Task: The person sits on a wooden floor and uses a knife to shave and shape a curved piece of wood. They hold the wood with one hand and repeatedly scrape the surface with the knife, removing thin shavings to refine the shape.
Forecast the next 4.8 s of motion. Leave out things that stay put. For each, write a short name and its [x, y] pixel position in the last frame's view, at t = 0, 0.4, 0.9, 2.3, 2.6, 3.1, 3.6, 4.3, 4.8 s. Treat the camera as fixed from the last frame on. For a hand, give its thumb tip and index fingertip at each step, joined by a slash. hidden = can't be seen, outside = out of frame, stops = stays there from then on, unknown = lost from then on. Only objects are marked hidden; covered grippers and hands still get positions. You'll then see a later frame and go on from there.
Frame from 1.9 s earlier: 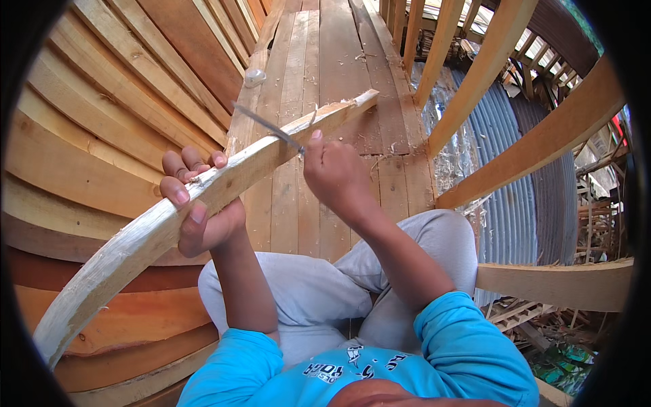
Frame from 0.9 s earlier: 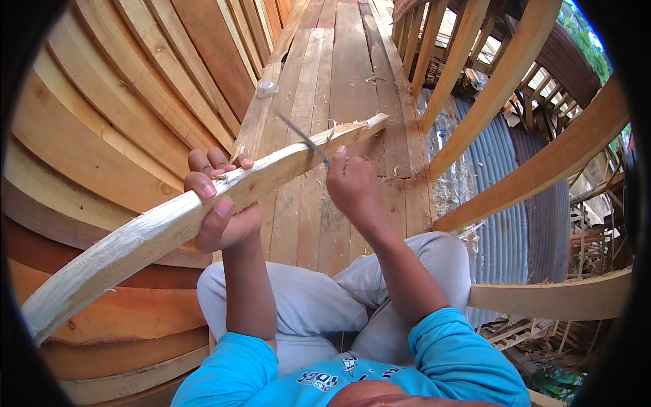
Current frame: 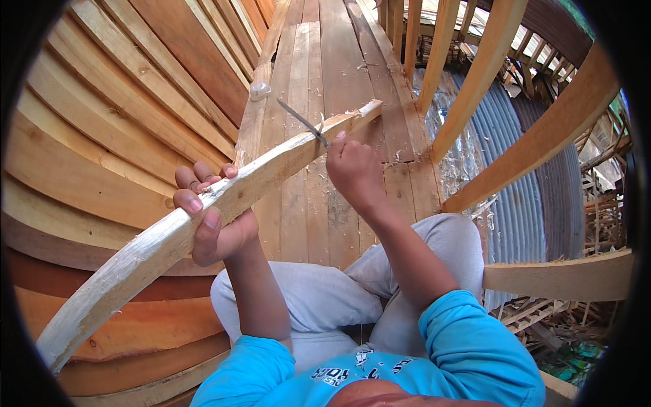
curved piece of pale wood: [237, 192] [245, 197] [240, 194] [248, 185] [260, 180] [247, 191] [239, 191] [236, 186] [226, 194]
knife with a dark handle: [318, 135] [311, 144] [334, 117] [333, 140] [457, 90] [443, 94] [385, 149] [400, 159] [388, 197]
left hand: [210, 218]/[195, 212] [221, 229]/[203, 223] [210, 224]/[196, 220] [202, 222]/[188, 215] [197, 226]/[185, 216] [132, 264]/[117, 244] [123, 255]/[108, 242] [111, 272]/[91, 253] [110, 267]/[94, 252]
right hand: [341, 135]/[341, 163] [336, 138]/[340, 166] [347, 124]/[352, 147] [329, 149]/[357, 170] [438, 98]/[424, 114] [438, 106]/[427, 106] [390, 162]/[390, 154] [412, 151]/[417, 147] [407, 193]/[407, 191]

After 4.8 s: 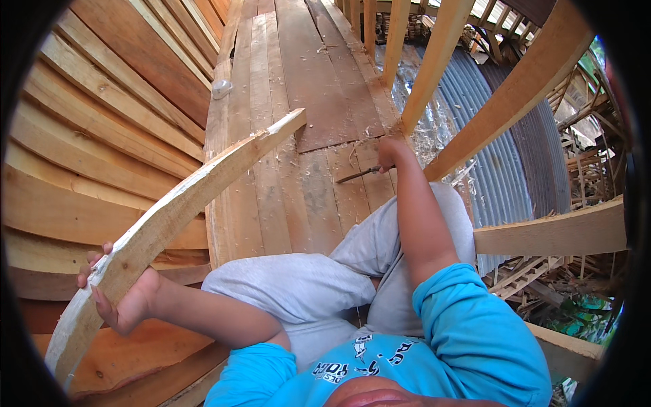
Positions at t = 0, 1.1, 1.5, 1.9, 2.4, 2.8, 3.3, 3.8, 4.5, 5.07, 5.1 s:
curved piece of pale wood: [197, 193] [202, 178] [197, 181] [186, 184] [170, 185] [174, 185] [177, 185] stops
knife with a dark handle: [365, 172] [360, 122] [345, 142] [328, 136] [347, 133] stops
left hand: [96, 289]/[80, 277] [105, 265]/[92, 253] [101, 272]/[91, 257] [99, 282]/[87, 271] [101, 276]/[93, 267] [106, 261]/[98, 254] [110, 249]/[101, 241] [111, 241]/[103, 231] [109, 250]/[100, 240] [111, 246]/[101, 236] [111, 246]/[101, 236]
right hand: [386, 166]/[385, 164] [372, 130]/[374, 125] [366, 144]/[366, 140] [346, 147]/[344, 141] [302, 152]/[305, 131] [285, 156]/[278, 143] [309, 146]/[310, 144] [379, 104]/[372, 100] [319, 127]/[318, 128] [364, 105]/[363, 104] [357, 109]/[355, 108]

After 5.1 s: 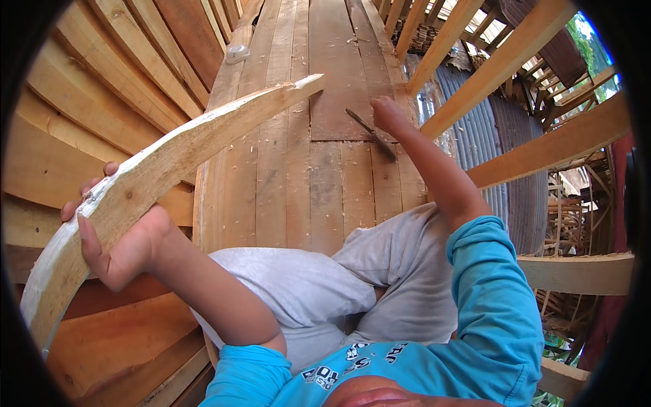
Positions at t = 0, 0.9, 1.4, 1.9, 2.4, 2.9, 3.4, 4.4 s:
curved piece of pale wood: [188, 146] [193, 144] [188, 145] [182, 147] [186, 145] [188, 141] [181, 149] [229, 134]
knife with a dark handle: [372, 133] [372, 133] [372, 133] [372, 133] [372, 133] [372, 133] [372, 133] [390, 132]
left hand: [84, 223]/[72, 204] [79, 237]/[63, 221] [81, 235]/[65, 218] [81, 235]/[64, 221] [81, 235]/[65, 221] [89, 228]/[70, 215] [87, 229]/[71, 215] [113, 201]/[96, 173]
right hand: [377, 111]/[375, 109] [244, 146]/[233, 138] [238, 134]/[233, 121] [236, 136]/[236, 124] [223, 126]/[222, 112] [212, 137]/[210, 121] [261, 164]/[264, 163] [393, 145]/[397, 140]

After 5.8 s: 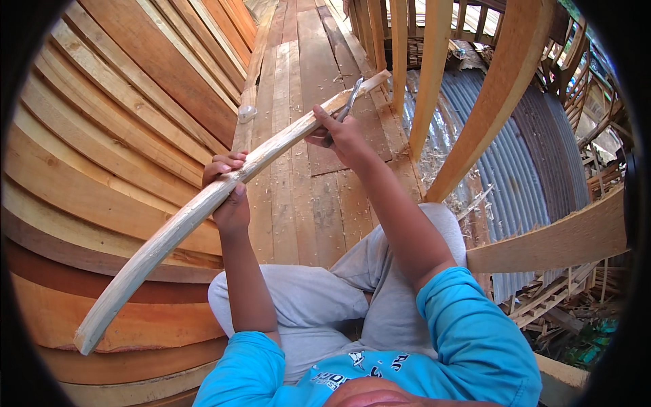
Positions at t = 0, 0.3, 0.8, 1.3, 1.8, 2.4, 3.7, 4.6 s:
curved piece of pale wood: [259, 159] [274, 161] [284, 157] [279, 148] [273, 150] [275, 153] [266, 137] [260, 152]
knife with a dark handle: [347, 109] [352, 106] [357, 107] [355, 106] [337, 106] [312, 109] [281, 94] [245, 117]
left hand: [244, 187]/[227, 166] [275, 174]/[265, 160] [282, 164]/[277, 148] [270, 168]/[256, 136] [233, 172]/[229, 172] [252, 156]/[243, 161] [228, 164]/[196, 151] [217, 178]/[226, 183]
right hand: [318, 111]/[316, 118] [329, 106]/[328, 112] [330, 110]/[332, 112] [331, 110]/[334, 109] [336, 113]/[336, 120] [347, 129]/[356, 132] [316, 125]/[320, 124] [287, 149]/[312, 162]

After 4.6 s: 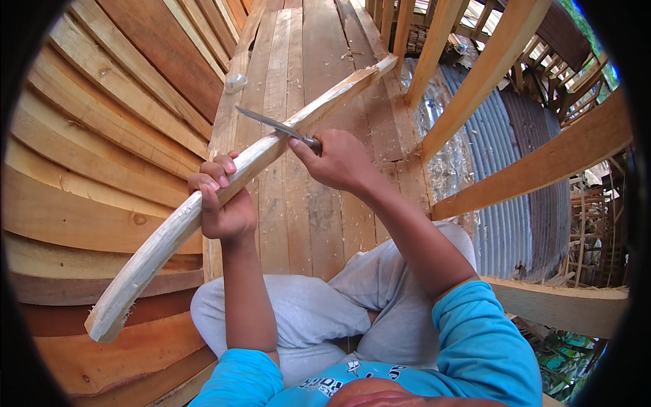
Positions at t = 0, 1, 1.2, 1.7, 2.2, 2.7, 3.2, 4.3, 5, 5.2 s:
curved piece of pale wood: [264, 151] [278, 154] [276, 153] [277, 152] [277, 152] [275, 154] [274, 146] [282, 144] [278, 149] [280, 149]
knife with a dark handle: [289, 131] [291, 133] [283, 135] [296, 129] [291, 129] [300, 126] [327, 110] [321, 108] [307, 120] [297, 127]
left hand: [201, 188]/[214, 192] [230, 202]/[229, 204] [227, 202]/[225, 203] [228, 202]/[227, 206] [230, 200]/[229, 204] [222, 199]/[225, 204] [211, 201]/[214, 204] [223, 197]/[223, 201] stops
right hand: [295, 143]/[322, 161] [322, 120]/[329, 149] [323, 119]/[330, 147] [333, 116]/[336, 141] [331, 115]/[337, 142] [333, 117]/[339, 143] [360, 109]/[360, 132] [321, 118]/[335, 139] [331, 117]/[336, 143] [327, 119]/[331, 145]

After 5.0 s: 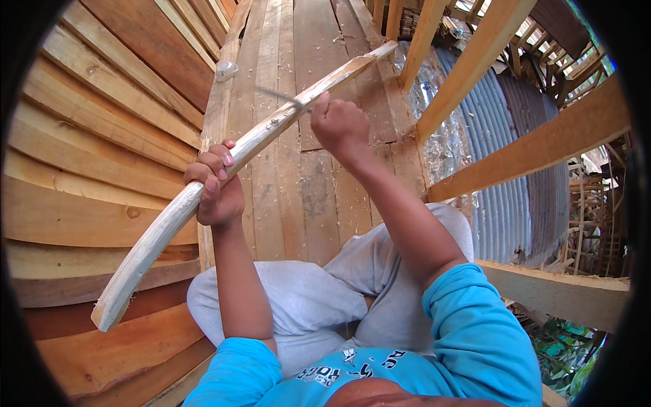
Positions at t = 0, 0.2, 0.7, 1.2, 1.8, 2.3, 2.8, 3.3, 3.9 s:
curved piece of pale wood: [264, 132] [266, 132] [269, 129] [270, 130] [279, 127] [269, 128] [269, 132] [229, 144] [210, 157]
knife with a dark handle: [296, 103] [286, 111] [296, 101] [316, 90] [339, 83] [335, 83] [358, 81] [313, 93] [295, 106]
left hand: [211, 183]/[210, 187] [215, 184]/[213, 188] [214, 180]/[213, 184] [218, 181]/[218, 183] [224, 172]/[223, 176] [200, 165]/[207, 170] [202, 169]/[208, 172] [140, 188]/[149, 192] [109, 215]/[118, 217]
right hand: [320, 99]/[327, 125] [316, 101]/[322, 128] [324, 92]/[326, 115] [343, 88]/[341, 108] [362, 83]/[357, 104] [361, 83]/[355, 105] [374, 90]/[366, 111] [340, 92]/[338, 114] [325, 97]/[325, 124]

